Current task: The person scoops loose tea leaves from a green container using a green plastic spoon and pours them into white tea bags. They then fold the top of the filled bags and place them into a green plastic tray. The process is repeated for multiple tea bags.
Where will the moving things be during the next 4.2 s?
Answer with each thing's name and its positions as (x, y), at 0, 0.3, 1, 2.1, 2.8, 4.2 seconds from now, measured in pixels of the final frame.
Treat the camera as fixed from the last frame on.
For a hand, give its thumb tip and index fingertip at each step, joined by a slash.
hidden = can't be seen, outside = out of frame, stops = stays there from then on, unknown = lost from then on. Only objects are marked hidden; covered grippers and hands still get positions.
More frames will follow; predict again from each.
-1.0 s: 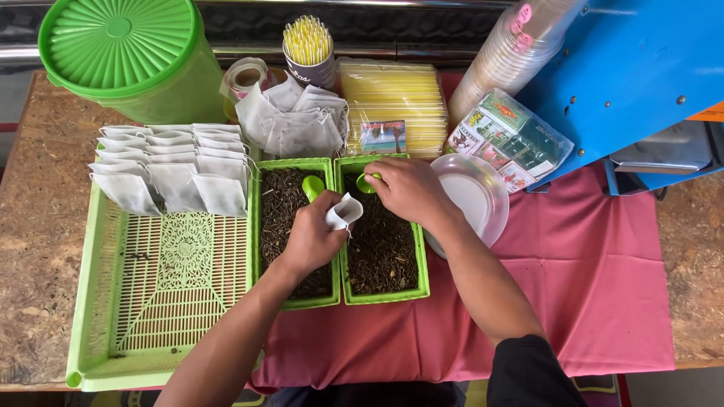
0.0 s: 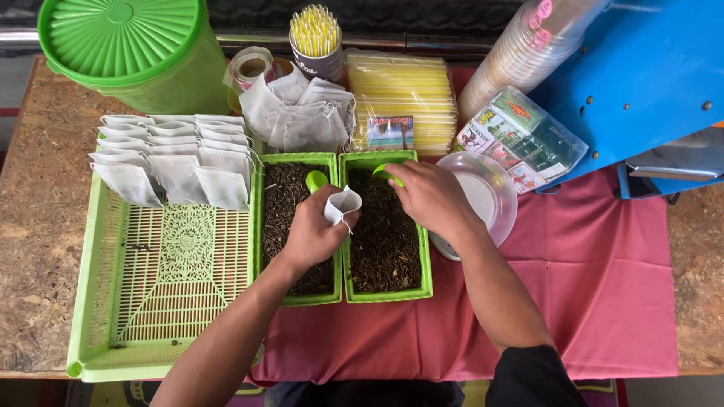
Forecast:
green plastic spoon: (386, 174) (393, 183) (398, 202) (373, 165) (390, 181) (379, 194)
right hand: (393, 182)/(384, 171) (403, 187)/(391, 177) (403, 193)/(389, 188) (387, 175)/(369, 157) (400, 183)/(388, 170) (379, 199)/(374, 196)

